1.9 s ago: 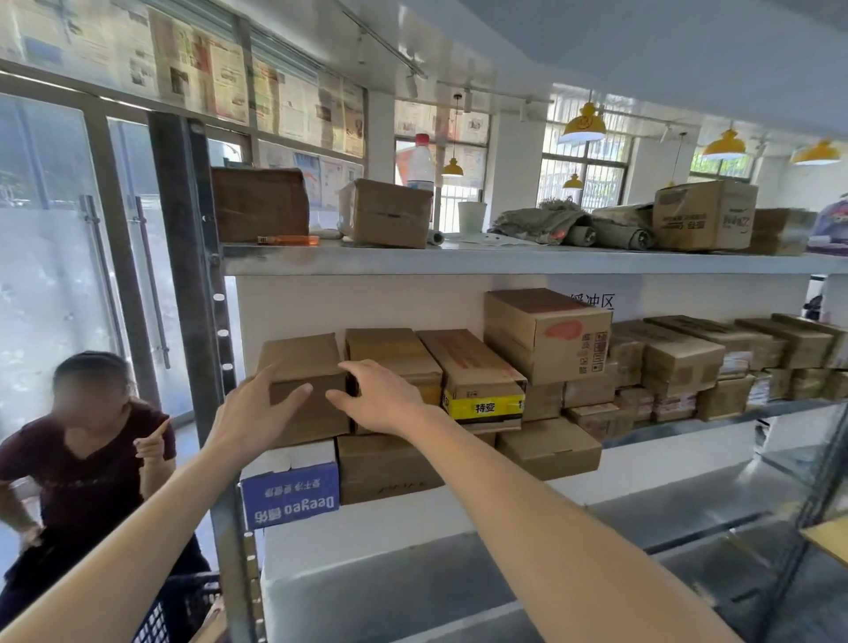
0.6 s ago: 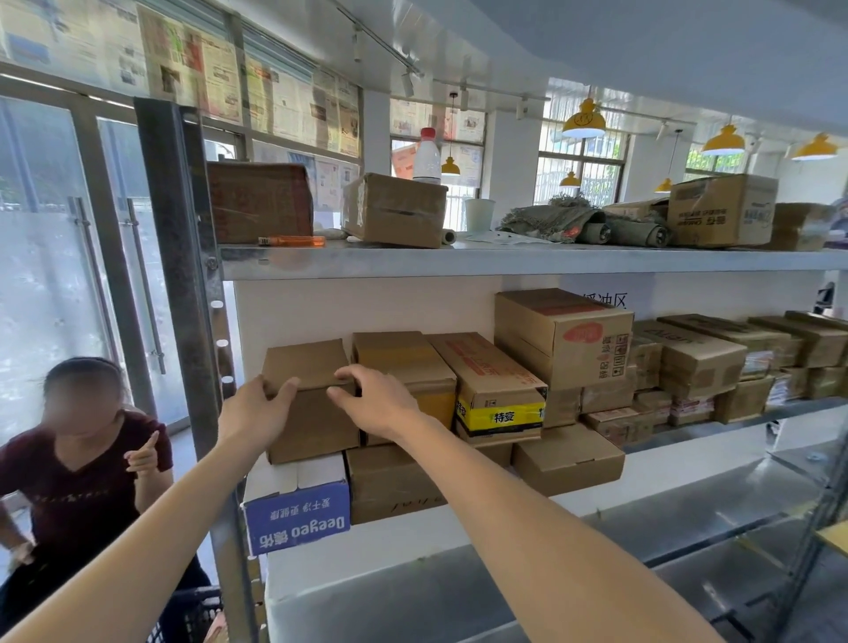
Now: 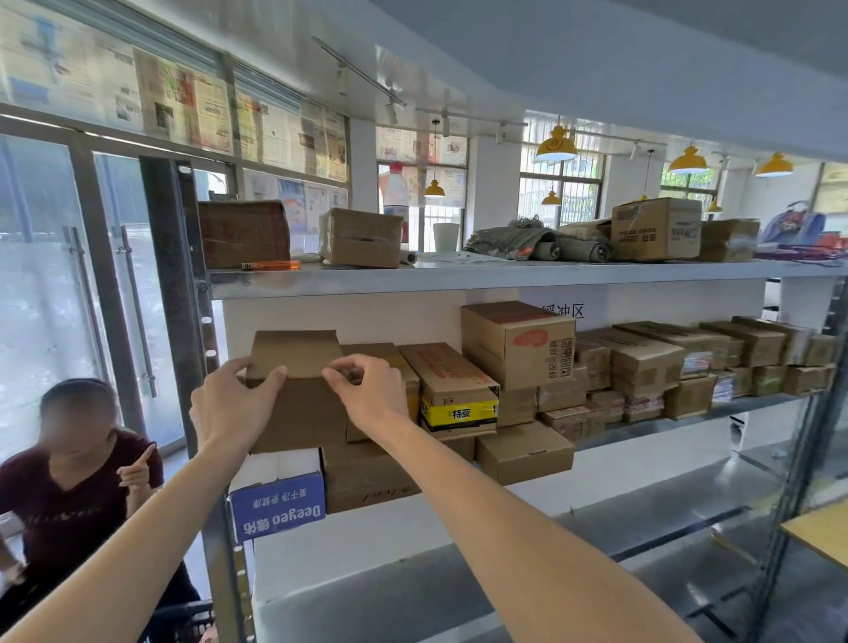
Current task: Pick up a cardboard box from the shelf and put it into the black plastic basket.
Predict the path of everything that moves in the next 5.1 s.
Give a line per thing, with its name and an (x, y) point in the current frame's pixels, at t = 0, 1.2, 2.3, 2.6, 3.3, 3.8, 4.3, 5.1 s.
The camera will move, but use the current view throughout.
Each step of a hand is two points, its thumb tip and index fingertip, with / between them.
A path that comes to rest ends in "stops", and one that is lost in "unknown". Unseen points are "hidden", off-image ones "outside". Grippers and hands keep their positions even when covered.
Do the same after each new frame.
brown cardboard box with green note: (297, 390) (641, 327) outside outside outside outside outside outside
left hand: (285, 358)/(252, 353) (627, 348)/(603, 328) outside outside outside outside outside outside
right hand: (325, 370)/(330, 366) (700, 388)/(718, 338) outside outside outside outside outside outside

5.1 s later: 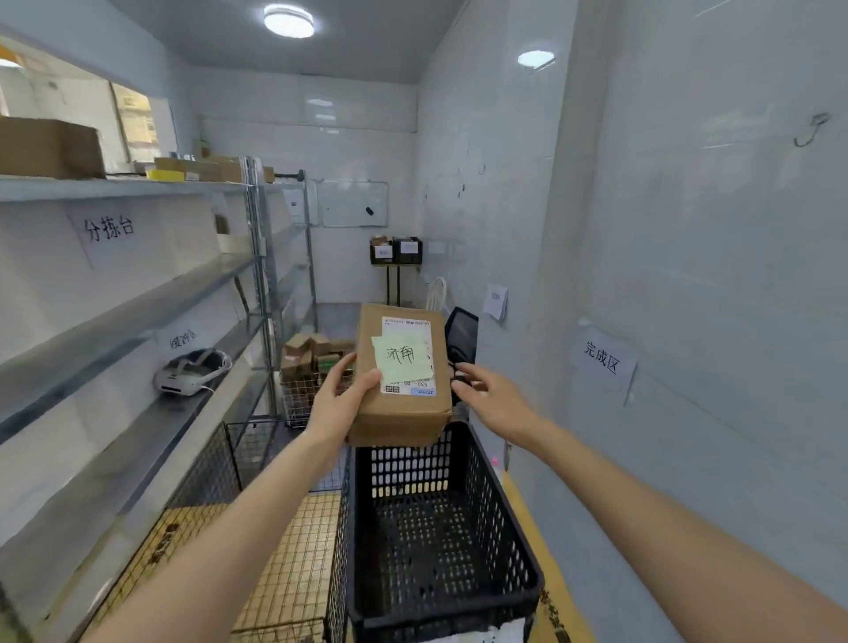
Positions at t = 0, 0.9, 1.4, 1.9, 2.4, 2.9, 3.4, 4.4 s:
brown cardboard box with green note: (400, 374) (445, 476) (448, 496) (448, 495) (444, 503) stops
left hand: (378, 370)/(354, 353) (432, 475)/(415, 472) (442, 496)/(423, 496) (439, 497)/(419, 490) (407, 433)/(385, 416) (284, 397)/(222, 367) unknown
right hand: (451, 379)/(453, 363) (471, 462)/(474, 441) (466, 468)/(470, 439) (466, 466)/(470, 436) (450, 446)/(455, 418) (301, 396)/(295, 353) unknown

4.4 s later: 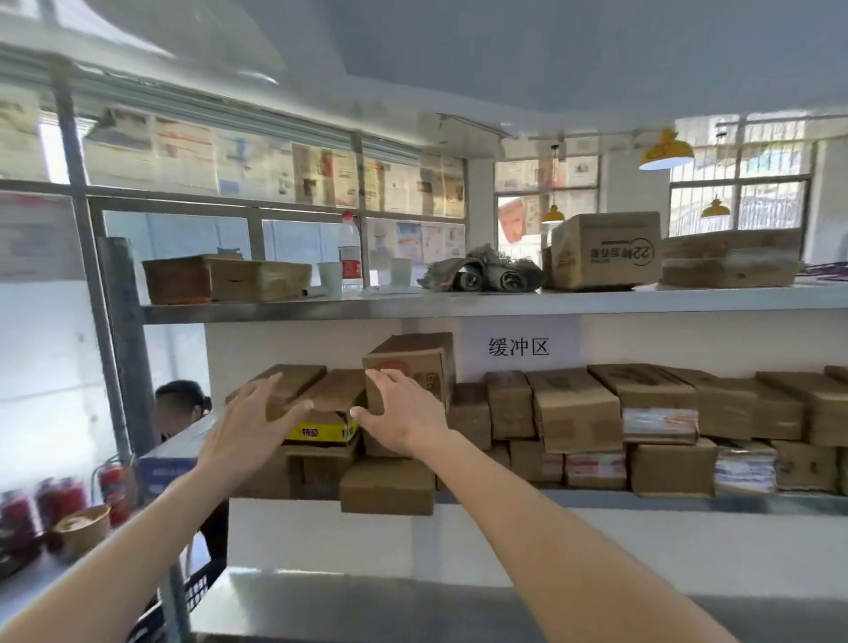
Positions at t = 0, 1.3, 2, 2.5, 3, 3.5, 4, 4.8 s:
yellow-taped cardboard box with blue note: (282, 387) (243, 395) (187, 383) (144, 385) (158, 390) (363, 369) (515, 390) hidden
left hand: (311, 401)/(281, 374) (243, 386)/(242, 383) (180, 385)/(180, 368) (117, 401)/(141, 382) (149, 395)/(202, 381) (317, 391)/(393, 401) (480, 468)/(513, 410) outside
right hand: (353, 406)/(369, 366) (252, 387)/(281, 378) (212, 388)/(243, 373) (182, 416)/(208, 380) (142, 409)/(272, 394) (368, 468)/(405, 415) (506, 459)/(661, 437) unknown

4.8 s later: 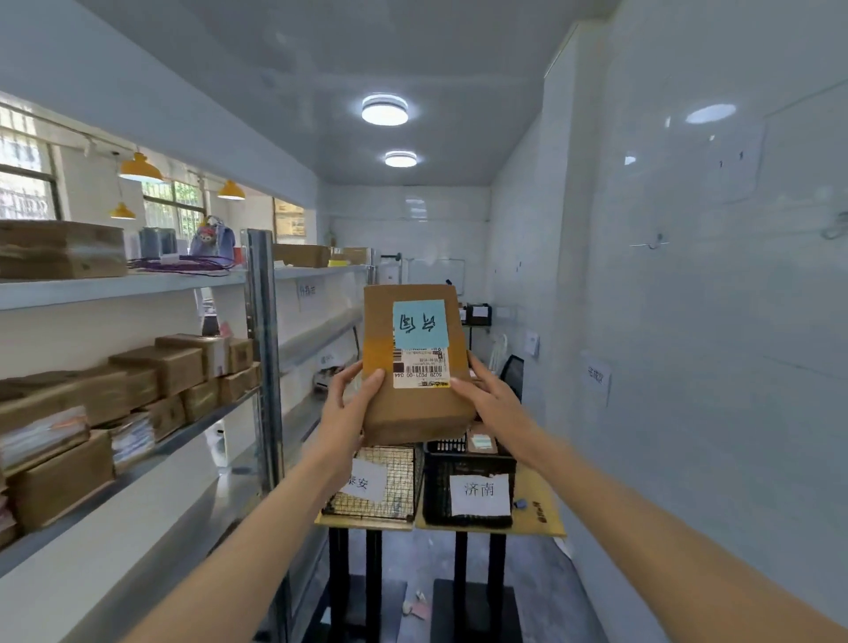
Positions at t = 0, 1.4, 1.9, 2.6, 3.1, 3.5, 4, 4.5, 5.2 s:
yellow-taped cardboard box with blue note: (415, 362) (459, 389) (460, 425) (453, 442) (452, 442) (453, 444) (453, 444) hidden hidden
left hand: (382, 373)/(365, 364) (449, 379)/(441, 380) (452, 415)/(442, 417) (451, 438)/(442, 438) (458, 454)/(451, 441) (460, 440)/(452, 429) (433, 376)/(422, 366) (360, 338)/(338, 321) (63, 447)/outside
right hand: (454, 379)/(458, 348) (489, 385)/(494, 379) (491, 415)/(495, 410) (486, 421)/(489, 413) (486, 423)/(489, 414) (485, 426)/(489, 415) (452, 378)/(452, 367) (371, 340)/(366, 322) (121, 445)/(70, 394)

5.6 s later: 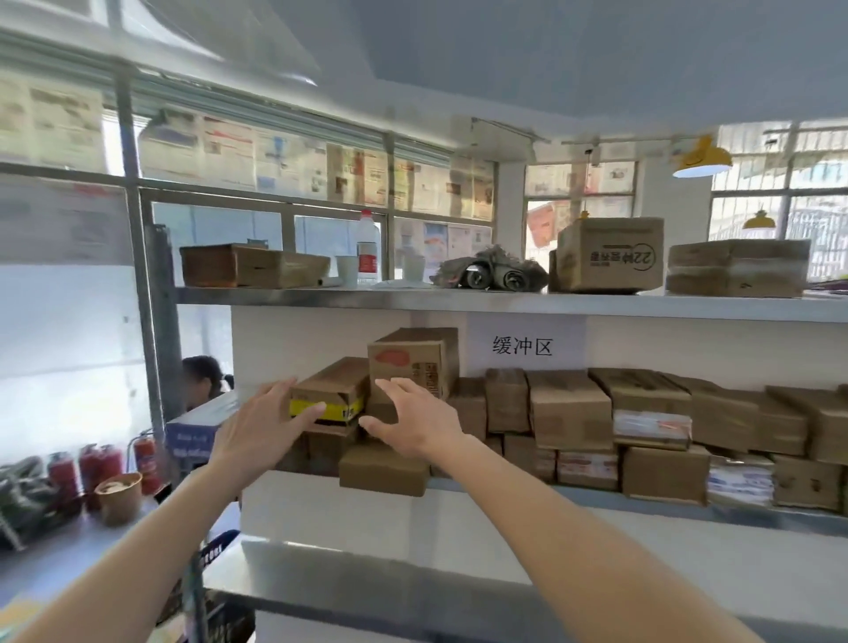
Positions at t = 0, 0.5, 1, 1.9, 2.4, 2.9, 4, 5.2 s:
long red-printed cardboard box with pink note: (331, 390) (331, 390) (325, 387) (258, 373) (226, 376) (253, 425) outside hidden
left hand: (329, 399)/(300, 380) (292, 378)/(281, 362) (309, 376)/(306, 372) (228, 381)/(250, 376) (214, 386)/(241, 384) (239, 439)/(299, 430) outside/(797, 600) unknown
right hand: (361, 415)/(379, 375) (310, 385)/(333, 366) (322, 378)/(346, 373) (266, 414)/(290, 381) (203, 417)/(244, 390) (272, 485)/(310, 419) outside unknown

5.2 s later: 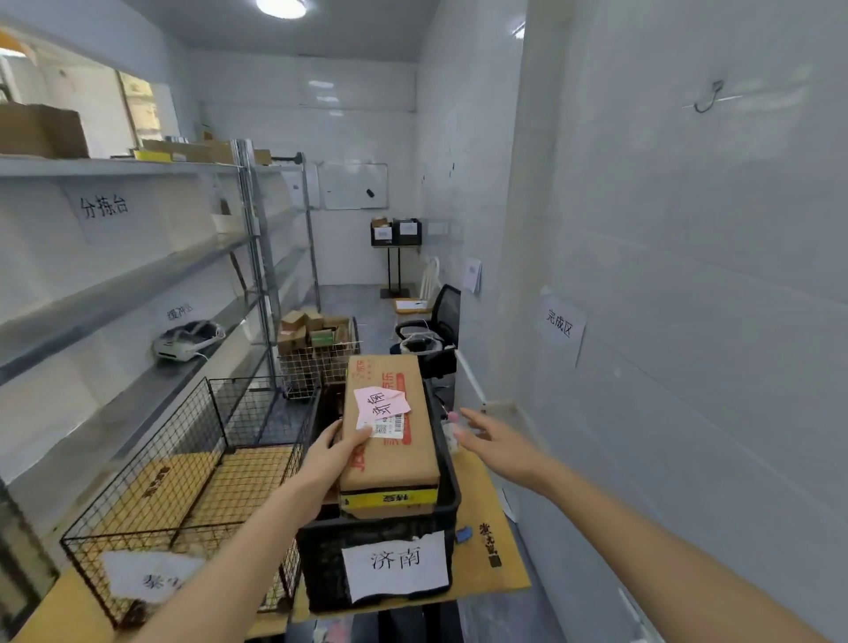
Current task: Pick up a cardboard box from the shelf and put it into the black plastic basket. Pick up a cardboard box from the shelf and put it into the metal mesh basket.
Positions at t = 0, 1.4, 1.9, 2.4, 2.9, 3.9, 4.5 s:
long red-printed cardboard box with pink note: (388, 431) (407, 484) (410, 500) (409, 503) (410, 504) (408, 447) hidden
left hand: (370, 428)/(347, 423) (397, 501)/(384, 494) (397, 519)/(390, 498) (396, 543)/(383, 499) (394, 547)/(379, 494) (299, 378)/(269, 349) outside
right hand: (452, 423)/(459, 404) (408, 507)/(408, 467) (417, 524)/(404, 484) (424, 538)/(398, 491) (424, 528)/(395, 493) (324, 384)/(318, 349) outside

